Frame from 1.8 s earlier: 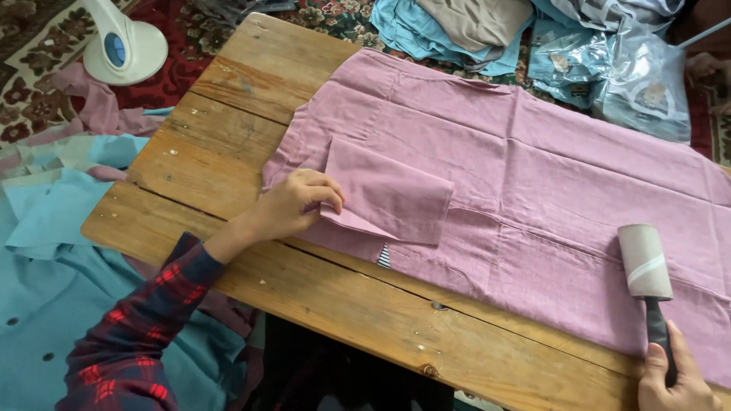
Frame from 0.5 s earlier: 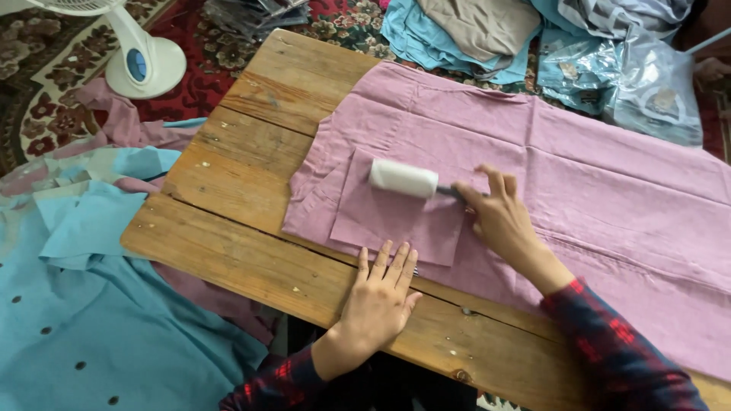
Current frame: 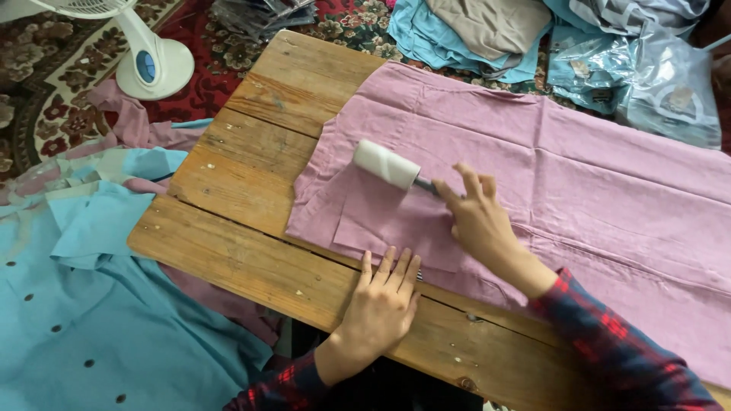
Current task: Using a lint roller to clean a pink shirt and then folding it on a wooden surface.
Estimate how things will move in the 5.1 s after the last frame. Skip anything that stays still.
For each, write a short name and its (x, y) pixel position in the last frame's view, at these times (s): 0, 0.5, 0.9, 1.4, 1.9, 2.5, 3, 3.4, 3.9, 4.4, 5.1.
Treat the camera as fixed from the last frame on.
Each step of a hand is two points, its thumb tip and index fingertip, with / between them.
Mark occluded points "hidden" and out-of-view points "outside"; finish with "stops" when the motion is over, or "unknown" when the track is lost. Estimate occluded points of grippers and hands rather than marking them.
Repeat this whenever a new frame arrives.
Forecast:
pink shirt: (525, 205) (527, 205) (527, 205) (532, 202) (536, 241) (508, 240) (517, 268) (521, 271) (526, 277) (518, 281) (508, 263)
lint roller: (400, 171) (476, 234) outside outside outside outside outside outside outside outside outside
left hand: (415, 297)/(414, 256) (374, 280)/(399, 248) (322, 259)/(368, 231) (315, 225)/(348, 203) (290, 243)/(304, 219) (373, 109)/(375, 104) (299, 178)/(322, 158) (378, 132)/(377, 108) (324, 182)/(333, 171) (336, 150)/(339, 139) (359, 135)/(353, 127)
right hand: (461, 208)/(433, 184) (520, 292)/(517, 261) outside outside outside outside outside outside outside outside outside

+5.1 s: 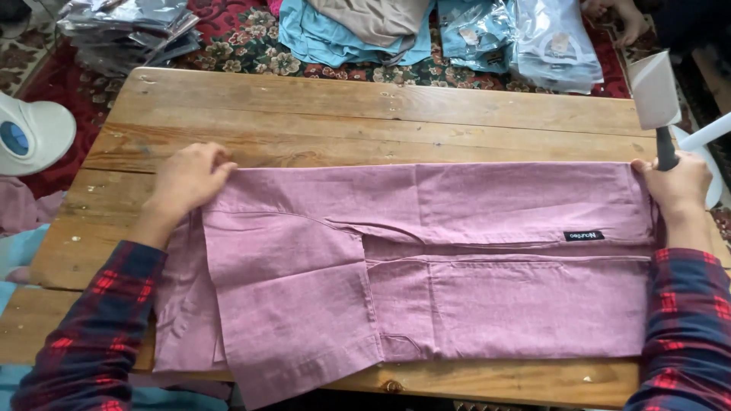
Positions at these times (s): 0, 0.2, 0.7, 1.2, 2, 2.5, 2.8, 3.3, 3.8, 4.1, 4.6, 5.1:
pink shirt: (417, 260) (419, 259) (414, 253) (404, 261) (408, 254) (398, 259) (399, 259) (402, 266) (405, 262) (395, 264) (402, 263) (408, 250)
lint roller: (659, 110) (664, 107) (649, 106) (543, 207) (618, 191) (352, 214) (492, 174) (244, 173) (362, 208) (596, 204) (612, 204) (611, 202)
left hand: (235, 169)/(229, 161) (275, 173)/(278, 166) (273, 159)/(258, 156) (196, 170)/(191, 168) (201, 164)/(198, 166) (194, 169)/(191, 171) (190, 164)/(188, 162) (186, 172)/(194, 166) (188, 167)/(192, 161) (216, 228)/(211, 181) (213, 368)/(253, 352) (234, 169)/(241, 176)
right hand: (637, 164)/(654, 162) (636, 161)/(641, 158) (639, 160)/(667, 165) (574, 254)/(578, 234) (607, 223)/(624, 224) (389, 274)/(378, 229) (503, 223)/(519, 192) (313, 196)/(276, 169) (414, 243)/(404, 216) (595, 251)/(612, 251) (617, 254)/(630, 242) (617, 250)/(626, 237)

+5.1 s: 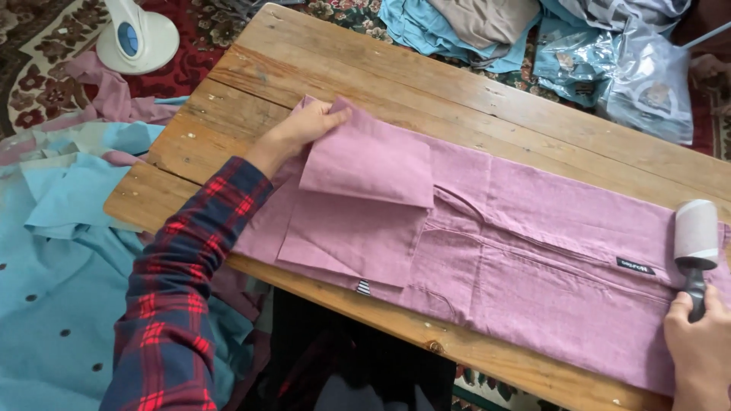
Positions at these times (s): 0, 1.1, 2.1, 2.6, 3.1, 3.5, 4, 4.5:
pink shirt: (477, 237) (475, 242) (478, 238) (479, 236) (479, 236) (465, 231) (440, 247) (469, 254)
lint roller: (696, 251) (366, 218) (358, 190) (694, 243) (601, 322) outside outside outside
left hand: (347, 117)/(347, 126) (307, 204)/(325, 147) (307, 209)/(324, 140) (300, 197)/(322, 136) (292, 190)/(323, 129) (471, 183)/(525, 134) (691, 238)/(717, 216) (699, 216)/(722, 231)
right hand: (687, 298)/(701, 289) (424, 219)/(404, 206) (419, 236)/(402, 201) (686, 300)/(701, 285) (631, 407)/(640, 370) outside outside outside

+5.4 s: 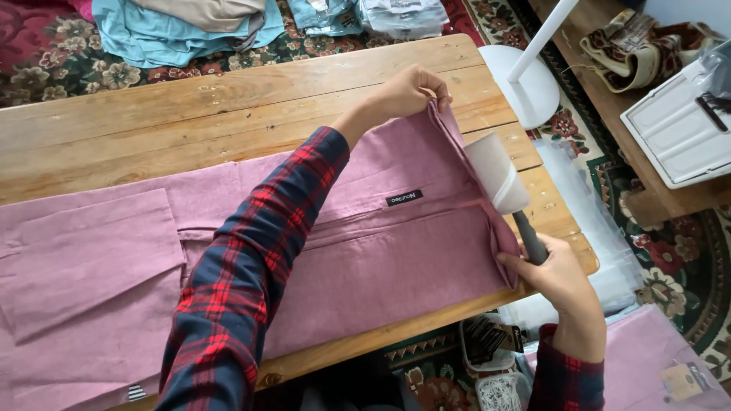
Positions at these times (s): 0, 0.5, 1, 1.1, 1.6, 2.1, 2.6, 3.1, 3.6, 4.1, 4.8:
pink shirt: (257, 265) (263, 270) (251, 271) (251, 272) (252, 271) (245, 275) (247, 269) (246, 266) (247, 269) (237, 266) (267, 257)
lint roller: (505, 192) (589, 187) (543, 165) (528, 161) (476, 161) (488, 248) (459, 280) (616, 289) (610, 284) (619, 306) (643, 361)
left hand: (422, 105)/(440, 113) (428, 108)/(443, 111) (456, 206)/(473, 192) (456, 231)/(467, 207) (459, 238)/(468, 208) (457, 229)/(472, 183) (478, 203)/(481, 203) (470, 197)/(491, 205) (467, 200)/(471, 210) (465, 204)/(470, 208) (240, 171)/(266, 177)
right hand: (503, 259)/(516, 263) (519, 257)/(548, 255) (531, 222)/(525, 229) (528, 213)/(531, 206) (492, 202)/(501, 187) (507, 303)/(518, 279) (486, 336)/(487, 307) (603, 338)/(588, 313) (597, 331)/(584, 307) (601, 352)/(592, 327) (613, 406)/(607, 375)

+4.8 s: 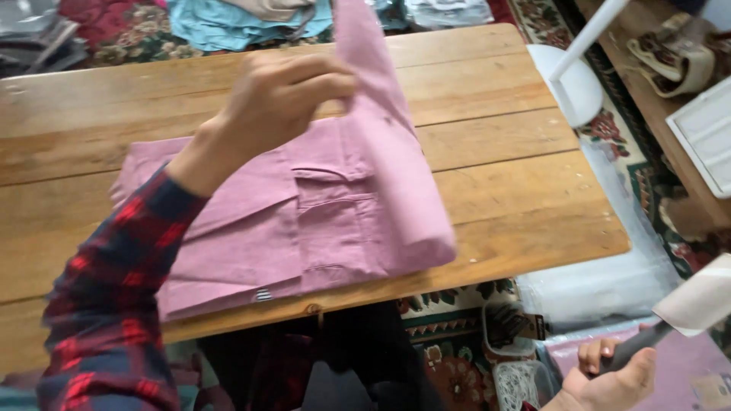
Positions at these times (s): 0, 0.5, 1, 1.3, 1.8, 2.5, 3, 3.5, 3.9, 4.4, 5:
pink shirt: (326, 200) (232, 227) (229, 227) (242, 219) (273, 208) (267, 218) (271, 223) (258, 219) (265, 209) (242, 205) (283, 193)
lint roller: (683, 308) (592, 246) (569, 244) (562, 230) (380, 137) (348, 168) (319, 134) (244, 135) (218, 106) (215, 201) (405, 189)
left hand: (333, 87)/(355, 91) (112, 212)/(105, 198) (86, 217)/(116, 185) (117, 234)/(118, 170) (162, 210)/(174, 161) (145, 280)/(156, 229) (155, 293)/(174, 266) (148, 299)/(171, 269) (154, 274)/(182, 253) (178, 340)/(187, 283) (245, 235)/(256, 196)
right hand: (650, 350)/(644, 325) (573, 288)/(566, 263) (557, 276)/(552, 258) (559, 257)/(550, 242) (420, 154)/(407, 138) (389, 168)/(377, 158) (362, 147)/(347, 136) (284, 141)/(271, 138) (260, 113)/(254, 101) (266, 210)/(249, 200) (425, 247)/(423, 209)

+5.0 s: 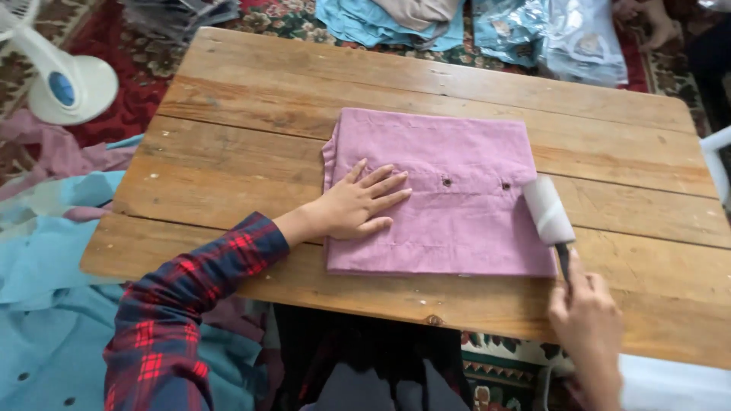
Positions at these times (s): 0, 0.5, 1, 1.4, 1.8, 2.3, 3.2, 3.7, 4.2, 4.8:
pink shirt: (434, 194) (447, 190) (449, 190) (449, 191) (450, 192) (449, 193) (471, 201) (469, 206) (475, 202) (463, 200)
lint roller: (553, 226) (540, 226) (548, 229) (455, 224) (598, 163) (542, 79) (676, 214) (540, 183) (516, 187) (461, 121)
left hand: (387, 221)/(406, 189) (373, 200)/(392, 163) (371, 198)/(394, 164) (368, 200)/(391, 161) (362, 159)/(338, 126) (365, 129)/(360, 127) (356, 281)/(380, 259) (428, 277)/(459, 259) (462, 337)/(476, 279) (469, 334)/(478, 281)
right hand: (560, 288)/(568, 251) (533, 290)/(546, 255) (545, 287)/(558, 257) (481, 275)/(481, 244) (587, 221)/(602, 200) (525, 131)/(535, 126) (640, 242)/(648, 234) (580, 201)/(563, 184) (564, 192)/(547, 173) (499, 138)/(481, 123)

